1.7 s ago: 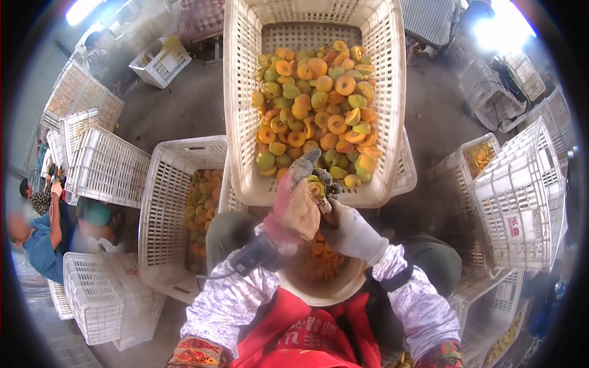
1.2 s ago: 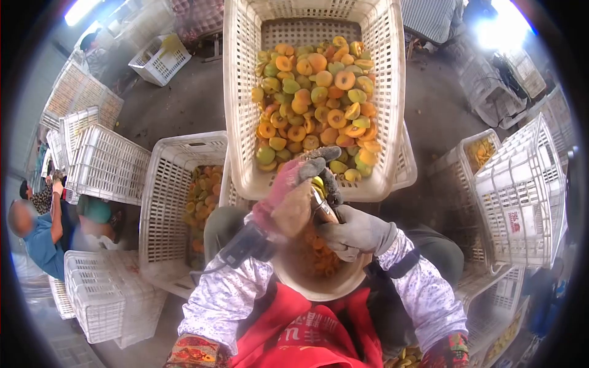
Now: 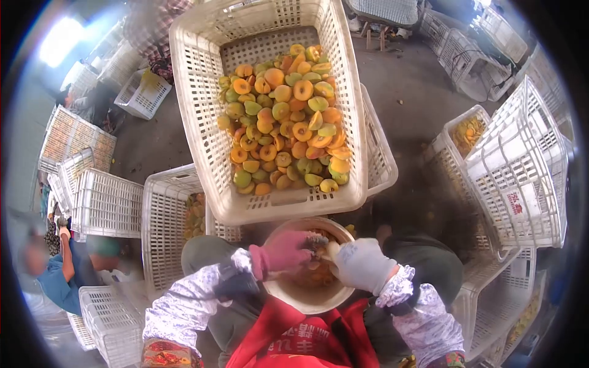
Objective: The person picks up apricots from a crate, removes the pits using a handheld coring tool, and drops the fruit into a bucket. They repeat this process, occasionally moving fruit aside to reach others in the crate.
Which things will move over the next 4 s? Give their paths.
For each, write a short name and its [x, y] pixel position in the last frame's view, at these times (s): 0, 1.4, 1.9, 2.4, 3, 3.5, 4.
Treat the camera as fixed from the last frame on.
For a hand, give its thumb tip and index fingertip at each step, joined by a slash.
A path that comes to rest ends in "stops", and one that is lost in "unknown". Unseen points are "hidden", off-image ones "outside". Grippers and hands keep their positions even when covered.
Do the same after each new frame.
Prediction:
metal coring tool: [324, 252] [294, 198] [284, 213] [288, 218] [292, 232] [318, 258] [318, 230]
yellow apricot half: hidden [270, 186] [261, 190] [273, 202] [278, 205] hidden hidden
left hand: [311, 257]/[325, 247] [268, 186]/[273, 163] [250, 185]/[269, 170] [276, 204]/[281, 189] [267, 182]/[284, 190] [189, 225]/[184, 212] [278, 175]/[271, 168]
right hand: [337, 265]/[339, 256] [304, 216]/[305, 190] [295, 224]/[295, 202] [291, 244]/[296, 238] [295, 259]/[298, 258] [327, 266]/[334, 256] [325, 244]/[332, 229]

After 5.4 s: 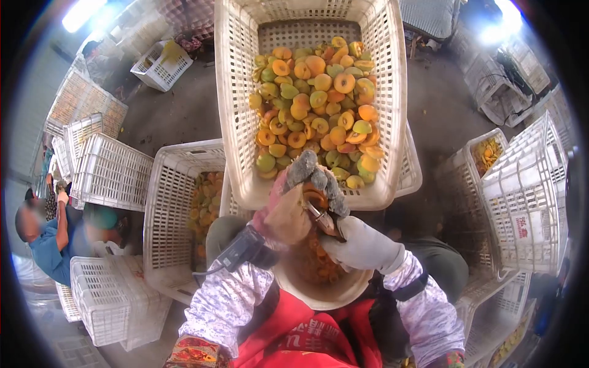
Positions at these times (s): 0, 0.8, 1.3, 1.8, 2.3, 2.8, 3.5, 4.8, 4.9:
metal coring tool: [323, 219] [333, 241] [361, 208] [337, 204] [328, 203] [323, 209] [324, 209] [334, 256] [331, 257]
yellow-orange apricot half: hidden hidden [300, 155] [321, 182] [310, 188] [309, 189] [316, 189] hidden hidden
left hand: [306, 170]/[321, 175] [278, 167]/[274, 153] [290, 163]/[291, 148] [308, 185]/[318, 160] [307, 186]/[311, 157] [299, 175]/[310, 159] [304, 167]/[319, 155] [185, 201]/[184, 184] [197, 205]/[193, 187]
right hand: [323, 239]/[325, 230] [346, 254]/[350, 243] [361, 221]/[371, 213] [341, 219]/[350, 208] [339, 225]/[341, 199] [326, 228]/[330, 210] [324, 234]/[322, 222] [343, 269]/[346, 260] [343, 270]/[347, 261]

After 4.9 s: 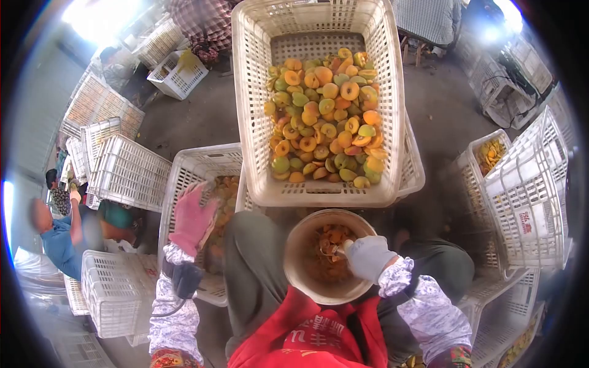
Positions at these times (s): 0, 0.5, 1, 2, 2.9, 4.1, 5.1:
metal coring tool: [339, 250] [375, 206] [353, 191] [330, 200] [344, 246] [347, 200] [336, 203]
yellow-orange apricot half: hidden hidden [336, 176] [321, 176] [229, 192] hidden hidden
deep orange apricot half: hidden hidden hidden hidden hidden [336, 178] [323, 185]
left hand: [215, 198]/[213, 182] [348, 141]/[345, 131] [341, 176]/[344, 155] [305, 144]/[328, 155] [230, 175]/[233, 162] [324, 168]/[337, 157] [306, 158]/[326, 168]
right hand: [349, 263]/[353, 254] [385, 220]/[391, 215] [360, 205]/[367, 190] [329, 218]/[331, 206] [348, 256]/[354, 247] [354, 213]/[362, 200] [338, 222]/[345, 204]

